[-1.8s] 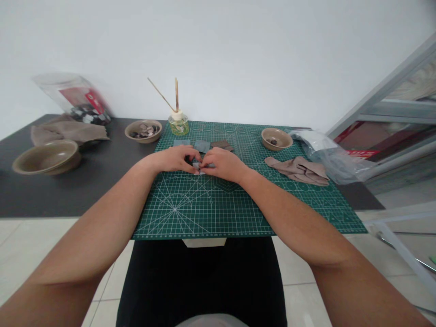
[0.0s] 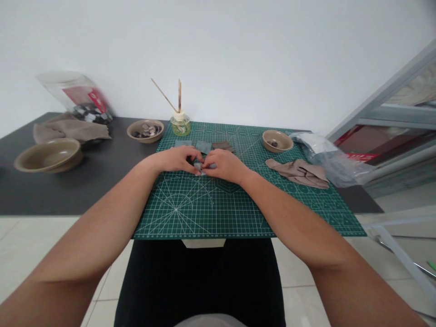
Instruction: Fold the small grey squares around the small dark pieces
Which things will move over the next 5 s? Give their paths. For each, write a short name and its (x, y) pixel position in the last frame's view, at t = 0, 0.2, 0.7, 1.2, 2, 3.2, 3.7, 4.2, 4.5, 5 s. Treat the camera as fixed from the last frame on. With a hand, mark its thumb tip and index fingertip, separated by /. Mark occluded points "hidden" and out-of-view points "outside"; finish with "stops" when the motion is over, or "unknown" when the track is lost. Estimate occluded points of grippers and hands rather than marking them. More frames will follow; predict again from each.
small grey square: (202, 170) (202, 169) (201, 169) (201, 169) (204, 170) (204, 163) (212, 154) (210, 153) stops
small dark piece: hidden hidden hidden hidden (206, 167) (201, 149) (204, 151) (201, 148) hidden hidden
left hand: (201, 175)/(201, 167) (200, 175)/(201, 167) (200, 174)/(201, 167) (200, 175)/(201, 167) (204, 170)/(207, 165) (202, 155)/(199, 151) (206, 158)/(199, 152) (204, 153)/(198, 152) (206, 150)/(198, 149) (202, 150)/(198, 149)
right hand: (203, 172)/(203, 173) (206, 174)/(204, 174) (201, 174)/(201, 175) (204, 172)/(203, 172) (212, 171)/(209, 162) (207, 166)/(207, 166) (210, 157)/(208, 155) (209, 155)/(194, 144) stops

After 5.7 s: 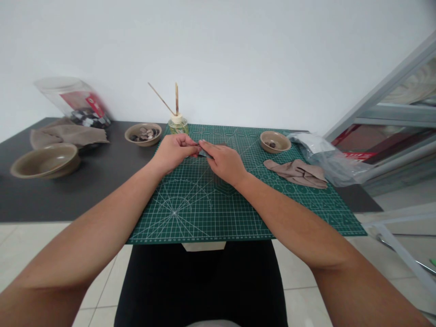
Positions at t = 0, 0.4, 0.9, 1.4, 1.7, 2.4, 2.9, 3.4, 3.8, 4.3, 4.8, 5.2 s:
small grey square: (206, 153) (204, 155) (205, 155) (205, 153) (206, 152) (205, 152) (206, 150) (206, 152) (205, 153) (204, 152) (214, 149) (215, 148)
left hand: (202, 150)/(195, 150) (199, 152)/(194, 151) (201, 151)/(194, 151) (200, 152)/(196, 150) (201, 149)/(195, 147) (203, 150)/(196, 146) (204, 149)/(196, 145) (204, 149)/(195, 146) (205, 149)/(196, 148) (206, 150)/(195, 148) (201, 144)/(196, 139) (206, 152)/(202, 143)
right hand: (208, 156)/(195, 143) (207, 157)/(193, 143) (205, 155)/(194, 141) (206, 155)/(194, 140) (208, 155)/(195, 139) (207, 155)/(194, 139) (208, 154)/(196, 139) (208, 154)/(195, 139) (207, 155)/(193, 141) (207, 155)/(195, 142) (211, 150)/(203, 142) (212, 149)/(205, 146)

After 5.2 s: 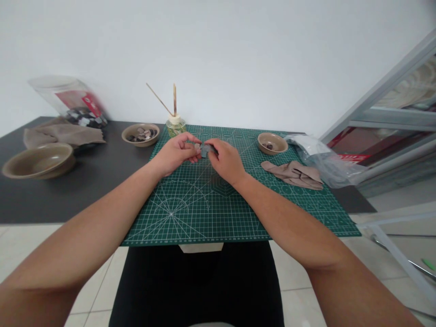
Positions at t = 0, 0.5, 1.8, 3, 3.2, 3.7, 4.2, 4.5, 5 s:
small grey square: (213, 149) (210, 154) (208, 155) (208, 156) (209, 157) (213, 152) (209, 155) stops
small dark piece: (200, 144) (201, 150) (199, 152) (199, 152) (197, 149) (201, 151) stops
right hand: (209, 150)/(202, 148) (202, 155)/(202, 155) (200, 157)/(199, 159) (200, 157)/(201, 161) (200, 156)/(203, 161) (206, 153)/(205, 154) (204, 157)/(205, 160) stops

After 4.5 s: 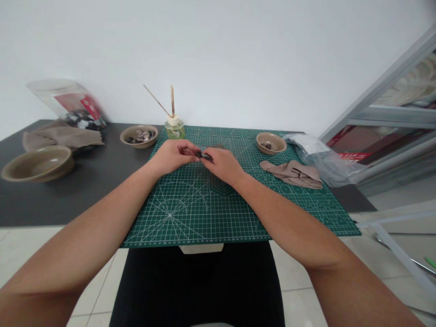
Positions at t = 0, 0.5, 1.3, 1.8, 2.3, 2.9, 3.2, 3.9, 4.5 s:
small grey square: (207, 157) (207, 158) (207, 158) (207, 159) (207, 158) (209, 153) (207, 153) (199, 154) (199, 153)
right hand: (201, 159)/(202, 162) (201, 159)/(204, 163) (200, 160)/(203, 164) (200, 160)/(203, 165) (202, 158)/(202, 161) (206, 154)/(199, 149) (204, 154)/(195, 146) (204, 157)/(192, 146) (204, 156)/(191, 145)

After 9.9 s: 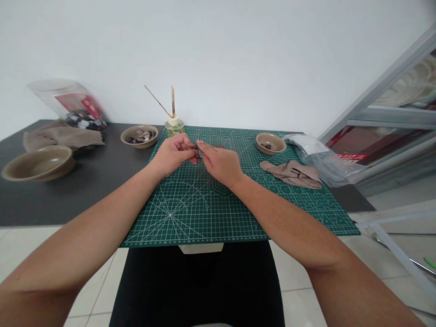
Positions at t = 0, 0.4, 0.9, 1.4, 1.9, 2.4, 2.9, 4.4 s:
small grey square: (200, 151) (200, 151) (200, 150) (197, 172) (200, 179) (200, 179) (200, 176) (202, 174)
small dark piece: (195, 147) (195, 146) (193, 143) (192, 145) (196, 159) (198, 171) (200, 170) (197, 168)
left hand: (200, 154)/(189, 150) (198, 152)/(188, 148) (195, 148)/(185, 144) (193, 151)/(187, 145) (199, 165)/(193, 159) (195, 178)/(197, 168) (197, 178)/(197, 170) (196, 174)/(197, 168)
right hand: (204, 154)/(195, 141) (204, 154)/(195, 141) (205, 153)/(196, 143) (195, 170)/(194, 159) (195, 164)/(197, 158) (199, 177)/(199, 172) (200, 177)/(199, 172) (198, 173)/(200, 171)

